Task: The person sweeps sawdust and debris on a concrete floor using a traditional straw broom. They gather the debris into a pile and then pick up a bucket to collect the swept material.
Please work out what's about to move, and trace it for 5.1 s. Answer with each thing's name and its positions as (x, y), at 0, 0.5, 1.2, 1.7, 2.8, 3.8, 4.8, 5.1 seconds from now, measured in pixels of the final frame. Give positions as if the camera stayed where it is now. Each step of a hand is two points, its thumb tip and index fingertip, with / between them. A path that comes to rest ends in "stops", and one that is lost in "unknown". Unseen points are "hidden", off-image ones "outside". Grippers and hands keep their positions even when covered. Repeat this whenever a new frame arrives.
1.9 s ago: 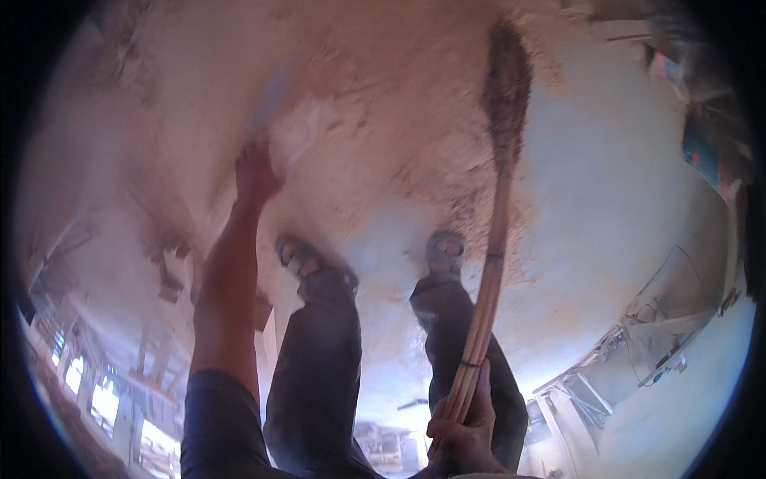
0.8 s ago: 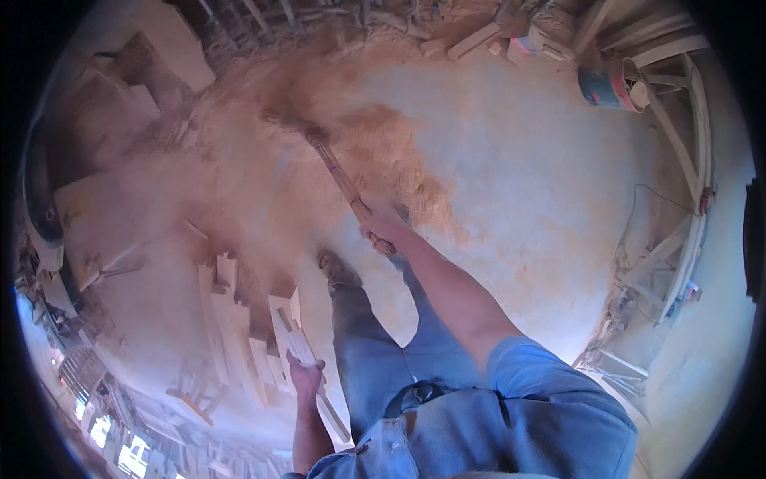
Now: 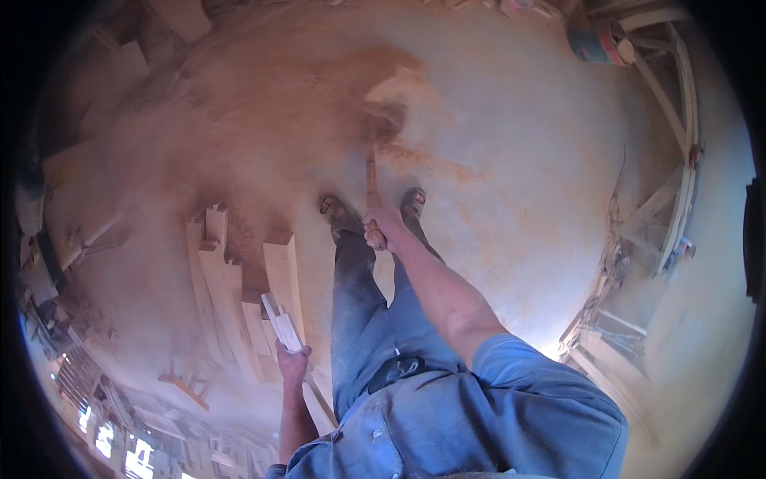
straw broom: (372, 170) (475, 159) (414, 178) (363, 187) (249, 123) (248, 40) (224, 22) (276, 12)
bunch of wooden offcut strips: (293, 345) (277, 333) (284, 337) (283, 340) (312, 348) (326, 291) (447, 228) (480, 182)
left hand: (305, 350)/(284, 334) (299, 341)/(281, 324) (301, 345)/(282, 329) (292, 350)/(275, 334) (304, 337)/(286, 328) (275, 239)/(258, 240) (411, 152)/(391, 177) (454, 124)/(432, 155)
right hand: (369, 220)/(373, 218) (463, 199)/(463, 196) (430, 267)/(436, 232) (335, 232)/(340, 235) (269, 158)/(271, 158) (292, 67)/(292, 66) (272, 5)/(268, 13) outside

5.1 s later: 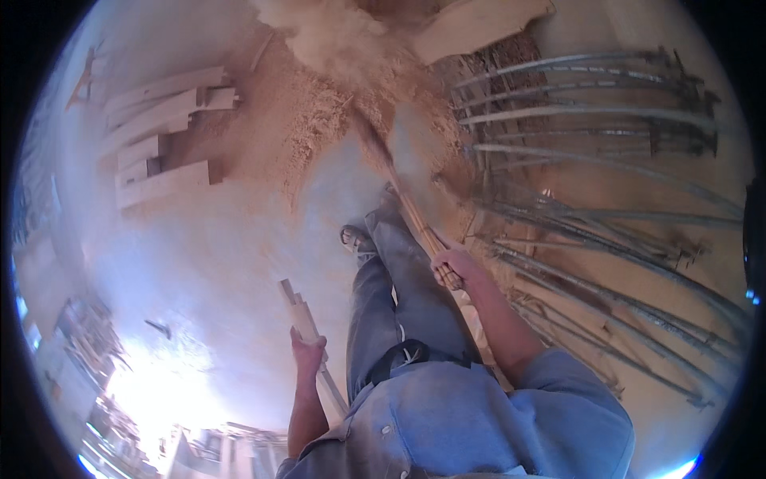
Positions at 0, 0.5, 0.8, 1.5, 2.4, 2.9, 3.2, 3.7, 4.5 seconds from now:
straw broom: (400, 192) (374, 166) (322, 279) (317, 196) (232, 218) (193, 150) (185, 112) (328, 6) (328, 88)
bunch of wooden offcut strips: (308, 333) (327, 336) (316, 318) stops
left hand: (321, 340)/(299, 326) (326, 371)/(300, 372) (369, 377)/(349, 376) (407, 342)/(386, 339) (312, 339)/(302, 338) (298, 313)/(292, 314) (247, 273)/(242, 276) (199, 232)/(192, 225) unknown
right hand: (433, 260)/(430, 230) (397, 219)/(393, 195) (357, 296)/(355, 291) (366, 224)/(364, 224) (259, 219)/(264, 218) (205, 155)/(209, 157) (194, 106)/(192, 114) (315, 42)/(328, 34) (293, 101)/(291, 107)

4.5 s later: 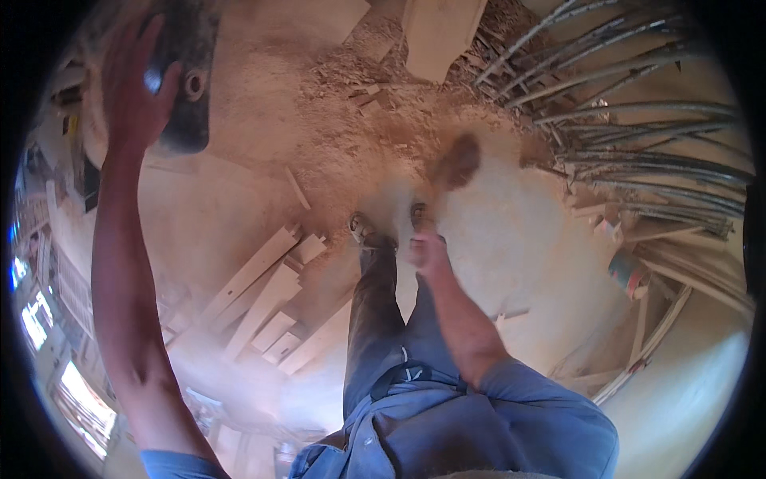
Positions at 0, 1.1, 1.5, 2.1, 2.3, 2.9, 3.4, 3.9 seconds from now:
straw broom: (436, 199) (377, 161) (394, 144) (409, 135) (418, 96) (433, 157) (469, 215) (302, 139)
left hand: (173, 52)/(161, 12) (171, 58)/(176, 26) (173, 58)/(180, 24) (173, 52)/(182, 18) (172, 52)/(183, 18) (171, 55)/(179, 24) stops
right hand: (420, 231)/(426, 240) (382, 232)/(382, 218) (402, 181)/(403, 169) (434, 191)/(432, 165) (433, 163)/(436, 136) (413, 197)/(417, 202) (448, 274)/(450, 261) (310, 176)/(306, 180)

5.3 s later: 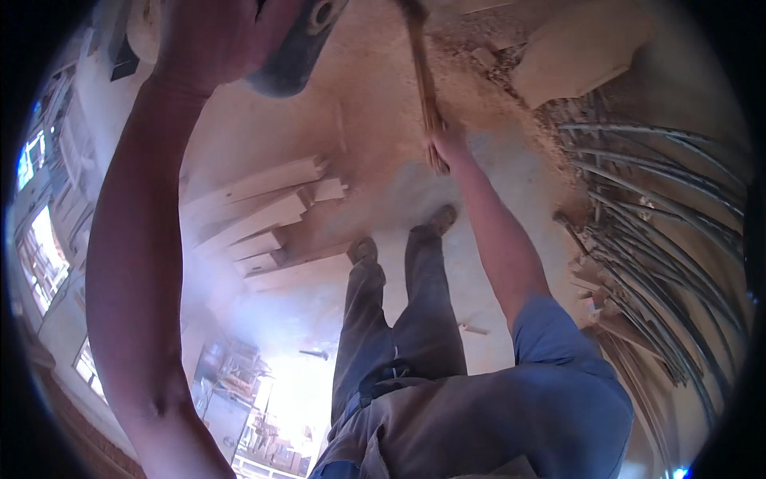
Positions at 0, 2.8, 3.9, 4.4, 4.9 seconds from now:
straw broom: (423, 78) (354, 164) (416, 121) (477, 222) (475, 354)
right hand: (424, 139)/(429, 114) (373, 184)/(375, 190) (428, 187)/(425, 176) (449, 309)/(462, 278) (444, 352)/(447, 350)

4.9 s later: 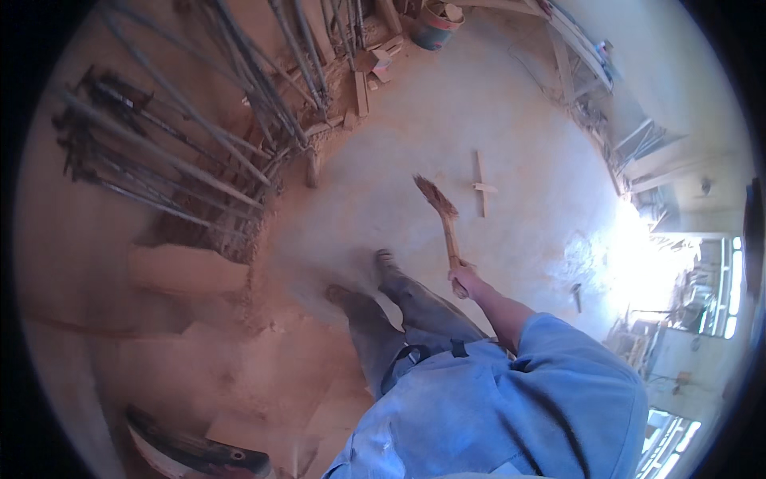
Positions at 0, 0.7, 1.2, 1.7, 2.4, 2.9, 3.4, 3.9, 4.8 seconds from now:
straw broom: (449, 234) (471, 288) (509, 227) (496, 184) (486, 250) (509, 153) (488, 119) (501, 123) (516, 121)
left hand: (216, 454)/(200, 456) (336, 335)/(326, 314) (343, 286)/(335, 276) (295, 211)/(287, 201) (413, 61)/(406, 60) (428, 62)/(423, 69) (420, 45)/(410, 55) (439, 46)/(427, 50) (458, 44)/(449, 45)
right hand: (451, 278)/(452, 270) (484, 316)/(484, 306) (519, 256)/(521, 248) (508, 195)/(509, 196) (503, 211)/(507, 213) (524, 137)/(526, 138) (525, 109)/(526, 111) (538, 108)/(537, 110) (561, 115)/(557, 114)

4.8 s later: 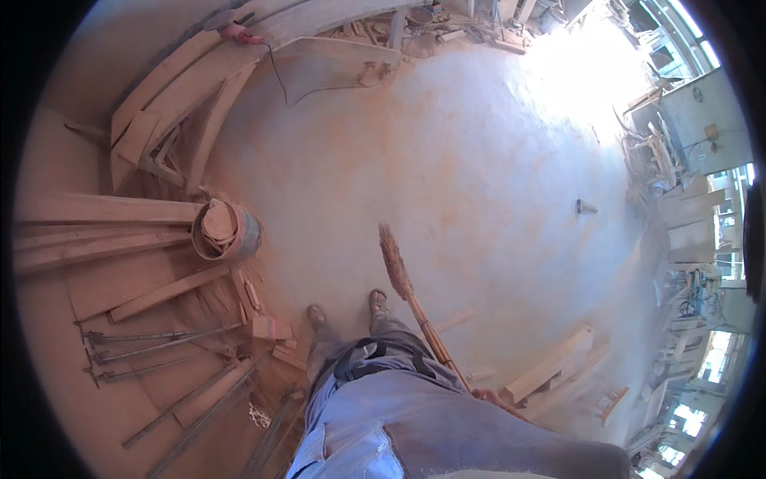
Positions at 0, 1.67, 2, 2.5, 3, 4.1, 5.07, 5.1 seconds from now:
straw broom: (419, 314) (410, 315) (416, 297) (489, 357) (489, 357) hidden hidden hidden
left hand: (315, 393)/(309, 389) (319, 400)/(313, 390) (279, 378)/(270, 365) (275, 378)/(269, 368) (275, 389)/(269, 378) (254, 411)/(253, 406) (275, 405)/(280, 406) (272, 400)/(277, 402)
right hand: (471, 393)/(467, 396) (463, 386)/(453, 392) (446, 355)/(443, 359) (430, 407)/(430, 411) (448, 336)/(448, 329) (249, 235)/(253, 243) (261, 220)/(268, 232) (263, 217)/(269, 228)

